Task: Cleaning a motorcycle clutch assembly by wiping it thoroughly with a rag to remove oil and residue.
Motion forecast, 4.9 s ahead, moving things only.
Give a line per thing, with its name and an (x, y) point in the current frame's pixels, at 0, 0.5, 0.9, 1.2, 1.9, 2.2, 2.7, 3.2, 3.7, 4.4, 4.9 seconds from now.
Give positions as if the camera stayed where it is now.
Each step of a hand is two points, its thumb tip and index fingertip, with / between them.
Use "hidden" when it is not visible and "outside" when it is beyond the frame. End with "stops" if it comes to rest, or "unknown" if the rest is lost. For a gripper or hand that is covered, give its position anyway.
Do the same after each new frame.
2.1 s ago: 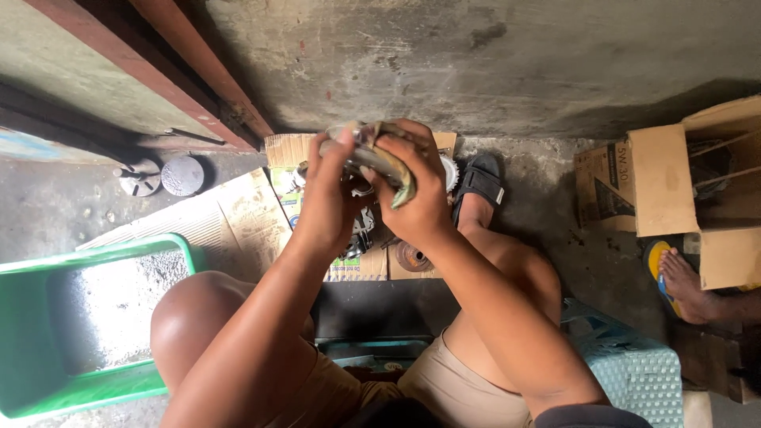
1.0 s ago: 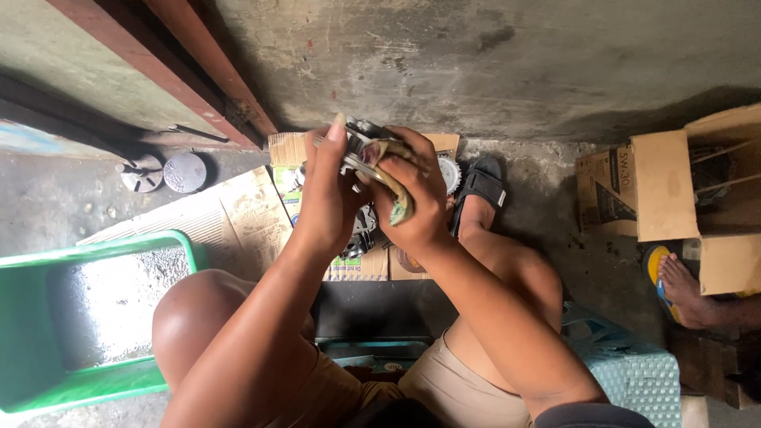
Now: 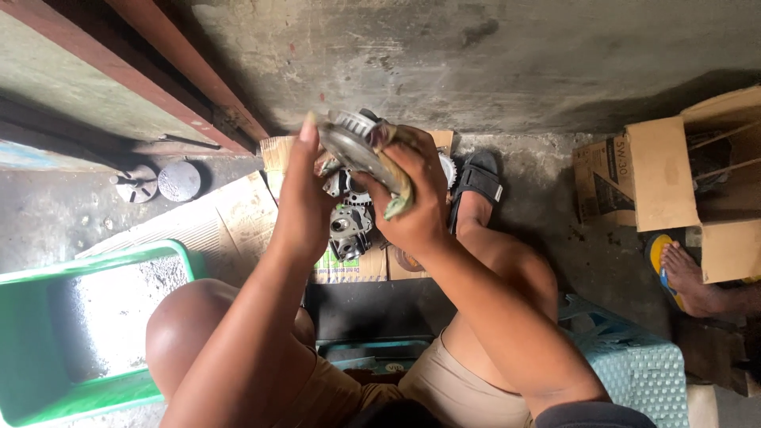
round metal clutch hub: (354, 145) (346, 154) (360, 159) (353, 152) (351, 154) (350, 161) (357, 148) (345, 160) (356, 158) (367, 170) (344, 156)
dirty olive rag: (396, 174) (379, 173) (380, 174) (392, 173) (378, 167) (369, 170) (381, 159) (370, 170) (380, 166) (419, 149) (374, 127)
left hand: (310, 113)/(322, 109) (341, 143)/(330, 128) (349, 147)/(346, 112) (299, 124)/(316, 110) (310, 122)/(326, 105) (318, 134)/(335, 112) (333, 124)/(323, 101) (319, 129)/(348, 132) (322, 151)/(349, 110) (335, 156)/(346, 145) (306, 128)/(339, 114)
right hand: (363, 174)/(385, 144) (353, 175)/(360, 147) (356, 172)/(360, 149) (362, 163)/(371, 141) (354, 169)/(352, 142) (355, 180)/(339, 146) (364, 160)/(367, 135) (345, 175)/(348, 144) (353, 172)/(359, 134) (369, 175)/(383, 122) (340, 193)/(364, 113)

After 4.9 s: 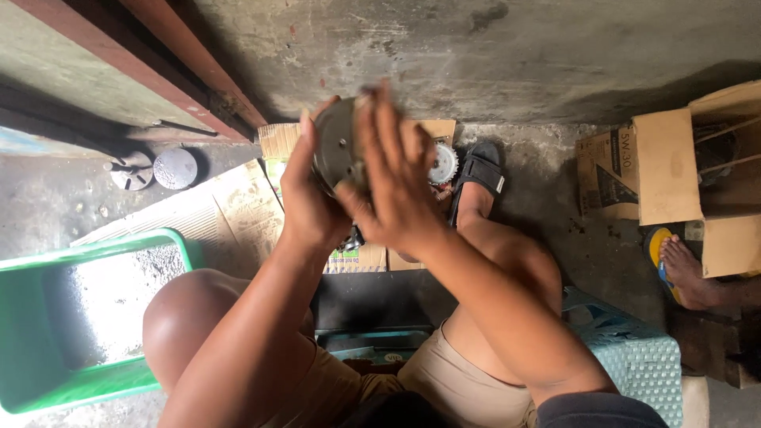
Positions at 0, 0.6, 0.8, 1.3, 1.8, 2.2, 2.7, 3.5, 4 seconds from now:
round metal clutch hub: (345, 149) (326, 137) (343, 144) (329, 134) (317, 138) (328, 150) (320, 149) (314, 156) (307, 153)
dirty olive rag: (376, 119) (320, 144) (324, 141) (304, 151) (348, 142) (335, 178) (317, 174) (317, 169) (340, 133)
left hand: (305, 119)/(340, 104) (265, 105)/(309, 89) (289, 114)/(327, 102) (270, 104)/(318, 93) (261, 103)/(316, 88) (292, 123)/(310, 105) (276, 122)/(295, 104) (273, 132)/(289, 108) (257, 125)/(281, 97)
right hand: (340, 187)/(365, 104) (312, 233)/(313, 151) (319, 226)/(320, 145) (305, 236)/(298, 158) (337, 188)/(350, 112) (325, 212)/(327, 133) (312, 227)/(308, 153) (315, 207)/(311, 152) (349, 165)/(336, 112)

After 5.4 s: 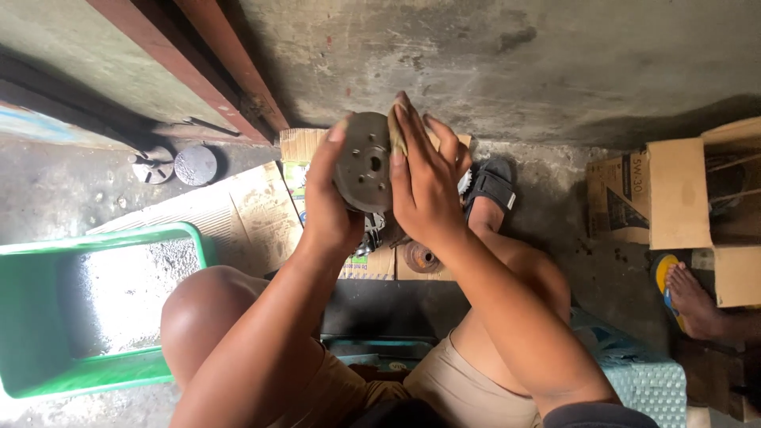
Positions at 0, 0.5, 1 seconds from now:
round metal clutch hub: (369, 162) (373, 182) (344, 166)
dirty olive rag: (396, 133) (376, 159) (357, 185)
left hand: (341, 126)/(356, 111) (379, 128)/(387, 123) (313, 139)/(333, 128)
right hand: (397, 150)/(395, 107) (394, 162)/(387, 120) (365, 207)/(350, 159)

